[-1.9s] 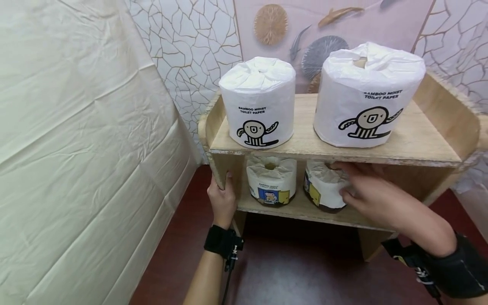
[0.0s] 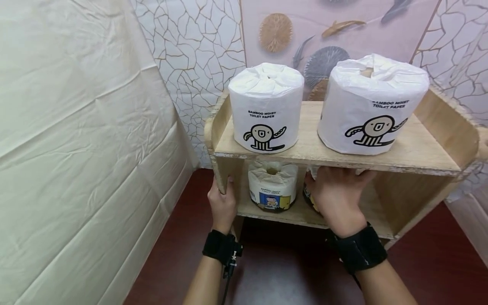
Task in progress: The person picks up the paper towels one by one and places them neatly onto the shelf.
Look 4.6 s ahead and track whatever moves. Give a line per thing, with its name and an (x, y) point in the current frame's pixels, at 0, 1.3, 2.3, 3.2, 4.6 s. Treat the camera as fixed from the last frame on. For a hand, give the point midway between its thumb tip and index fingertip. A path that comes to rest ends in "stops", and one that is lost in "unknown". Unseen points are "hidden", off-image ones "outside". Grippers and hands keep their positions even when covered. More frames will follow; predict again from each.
wrapped paper roll with blue and yellow cartoon print: (316, 191) (320, 187) (325, 187) (327, 190) (330, 190)
right hand: (318, 156) (326, 162) (335, 179) (338, 185) (338, 184)

